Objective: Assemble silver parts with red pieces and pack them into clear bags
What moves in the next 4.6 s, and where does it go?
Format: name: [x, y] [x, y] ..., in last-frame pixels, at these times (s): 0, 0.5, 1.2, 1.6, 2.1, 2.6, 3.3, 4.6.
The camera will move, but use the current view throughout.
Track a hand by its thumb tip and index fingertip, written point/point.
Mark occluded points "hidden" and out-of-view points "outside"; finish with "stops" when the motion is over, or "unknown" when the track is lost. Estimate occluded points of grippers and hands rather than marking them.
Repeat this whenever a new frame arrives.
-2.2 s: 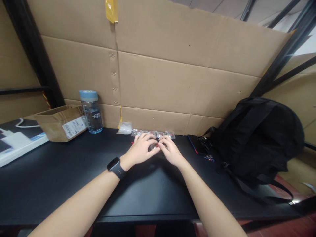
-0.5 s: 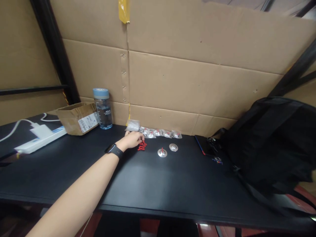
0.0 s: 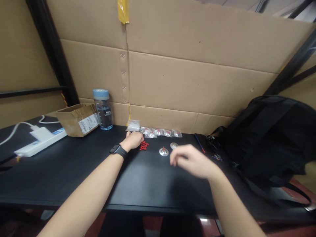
silver disc: [174, 145] [173, 146] [173, 143] [170, 140] [166, 141] [165, 140] [166, 140] [159, 140]
small red piece: hidden [141, 143] [158, 139] [161, 140] [164, 139] [164, 139] [165, 139] [158, 139]
left hand: [143, 140]/[141, 144] [141, 142]/[141, 145] [160, 141]/[160, 141] [164, 139]/[163, 141] [166, 139]/[167, 140] [165, 140]/[167, 141] [165, 140]/[167, 139] [161, 138]/[161, 139]
right hand: [176, 163]/[171, 167] [175, 148]/[172, 141] [174, 144]/[172, 139] [171, 144]/[169, 138] [167, 145]/[167, 139] [166, 145]/[167, 140] [167, 144]/[167, 140] [165, 150]/[164, 143]

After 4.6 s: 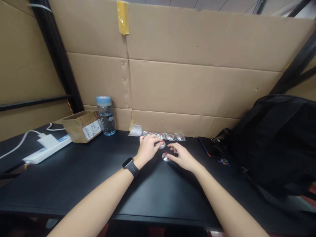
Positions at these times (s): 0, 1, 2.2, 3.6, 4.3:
silver disc with red stem: [166, 157] [170, 148] [172, 146] [178, 148] [179, 159]
silver disc: [162, 145] [169, 148] [171, 147] [177, 150] [178, 161]
small red piece: [160, 144] hidden [168, 148] hidden hidden
small clear bag: hidden hidden [134, 133] [161, 142] [167, 152]
left hand: [163, 143]/[164, 143] [168, 144]/[168, 146] [134, 135]/[134, 136] [162, 149]/[159, 149] [167, 178]/[174, 165]
right hand: [168, 155]/[167, 148] [172, 146]/[172, 144] [170, 151]/[170, 143] [176, 145]/[177, 139] [178, 169]/[178, 161]

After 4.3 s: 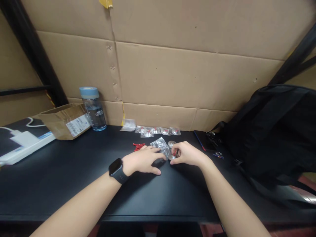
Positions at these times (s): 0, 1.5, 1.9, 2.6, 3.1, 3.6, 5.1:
silver disc with red stem: [173, 154] [162, 145] [163, 143] hidden hidden hidden [161, 144]
silver disc: [172, 155] [161, 146] [162, 144] hidden hidden hidden [160, 145]
left hand: [160, 174]/[168, 160] [156, 167]/[164, 156] [157, 165]/[165, 159] [155, 143]/[158, 142] [162, 150]/[163, 150] [161, 150]/[161, 151] [152, 141]/[154, 134]
right hand: [171, 164]/[172, 156] [162, 146]/[163, 145] [164, 146]/[164, 142] [168, 149]/[166, 147] [167, 150]/[166, 151] [168, 149]/[167, 149] [164, 153]/[163, 138]

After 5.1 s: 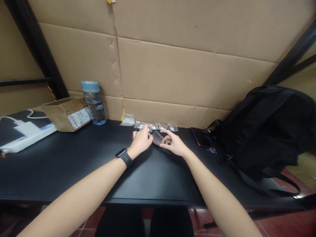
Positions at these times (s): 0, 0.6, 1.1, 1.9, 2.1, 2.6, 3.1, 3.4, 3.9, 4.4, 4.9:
silver disc with red stem: [159, 139] [158, 140] [158, 139] [158, 139] [158, 138] [155, 135] [158, 132] stops
silver disc: [158, 140] [157, 141] [157, 140] [158, 140] [157, 138] [155, 136] [158, 132] stops
small red piece: hidden hidden hidden hidden hidden hidden hidden hidden [134, 138] [141, 128] [149, 133]
left hand: [150, 136]/[152, 129] [151, 136]/[153, 133] [151, 136]/[153, 132] [155, 143]/[159, 136] [152, 138]/[155, 131] [158, 147]/[158, 141] [155, 141]/[157, 135] [139, 132]/[141, 133] [134, 139]/[135, 138] [142, 129]/[141, 131] [150, 133]/[150, 134]
right hand: [161, 147]/[161, 133] [159, 148]/[161, 135] [160, 146]/[161, 132] [162, 143]/[159, 134] [163, 140]/[162, 131] [160, 147]/[157, 141] [160, 143]/[159, 138] [170, 144]/[167, 136] [170, 144]/[168, 136] [170, 142]/[168, 134] [171, 143]/[169, 139]

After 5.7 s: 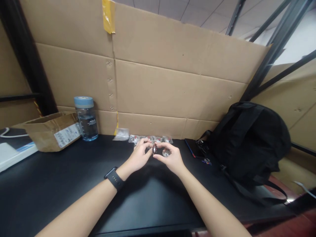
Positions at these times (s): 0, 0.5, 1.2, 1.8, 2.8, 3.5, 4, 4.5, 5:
silver disc: [155, 149] [155, 149] [156, 149] [156, 150] [153, 164] stops
small red piece: [152, 147] [152, 147] hidden hidden [155, 160] stops
small clear bag: hidden hidden hidden hidden [122, 135] [138, 133] [142, 149] stops
small red piece: hidden hidden hidden hidden hidden hidden hidden [134, 154] [136, 140]
left hand: [154, 148]/[155, 150] [152, 149]/[156, 148] [153, 148]/[155, 148] [154, 147]/[154, 147] [129, 145]/[128, 145] [138, 146]/[145, 140] [136, 151]/[137, 152] [134, 151]/[134, 154] [137, 140]/[137, 142]
right hand: [155, 156]/[157, 147] [154, 154]/[156, 147] [158, 147]/[157, 150] [157, 149]/[157, 153] [161, 153]/[161, 153] [165, 155]/[162, 150] [166, 156]/[163, 152] [167, 154]/[165, 149] [168, 152]/[167, 147]

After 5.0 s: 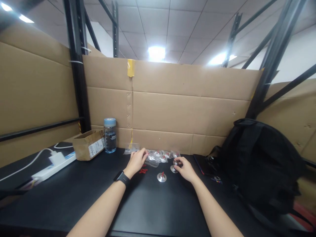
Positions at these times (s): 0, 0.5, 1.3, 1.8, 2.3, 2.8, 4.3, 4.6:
silver disc: [175, 162] [176, 168] [145, 204] [146, 202] [145, 201] [147, 201] [148, 207] [159, 191]
small red piece: [147, 153] [141, 198] [142, 201] [144, 199] [142, 199] [145, 196] hidden [157, 186]
left hand: [147, 154]/[147, 155] [141, 194]/[143, 194] [144, 207]/[148, 205] [143, 202]/[148, 200] [143, 201]/[146, 201] [145, 199]/[148, 197] [154, 205]/[156, 207] [157, 183]/[159, 185]
right hand: [176, 166]/[174, 161] [174, 171]/[176, 168] [145, 211]/[150, 203] [145, 213]/[149, 196] [145, 210]/[148, 194] [145, 212]/[149, 195] [153, 197]/[152, 200] [160, 180]/[159, 174]

